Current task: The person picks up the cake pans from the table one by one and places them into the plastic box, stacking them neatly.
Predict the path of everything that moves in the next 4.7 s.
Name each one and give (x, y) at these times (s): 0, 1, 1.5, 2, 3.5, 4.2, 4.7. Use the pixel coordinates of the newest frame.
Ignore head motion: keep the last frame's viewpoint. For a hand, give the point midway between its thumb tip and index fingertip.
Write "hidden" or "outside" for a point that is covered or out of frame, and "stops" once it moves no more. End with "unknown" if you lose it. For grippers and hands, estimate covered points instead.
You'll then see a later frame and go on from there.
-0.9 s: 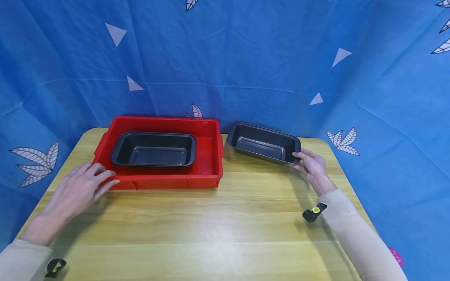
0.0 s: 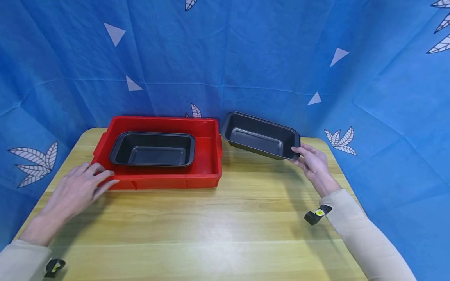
dark gray rectangular cake pan: (261, 136) (243, 130) (226, 130) (203, 132) (159, 140) (152, 145) (153, 147)
right hand: (295, 146) (282, 140) (267, 139) (246, 138) (203, 139) (193, 142) (193, 144)

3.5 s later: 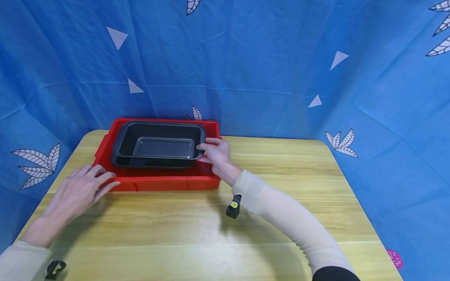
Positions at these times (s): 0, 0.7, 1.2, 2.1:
dark gray rectangular cake pan: (160, 142) (153, 146) (154, 149) (154, 151)
right hand: (203, 141) (194, 144) (194, 146) (196, 149)

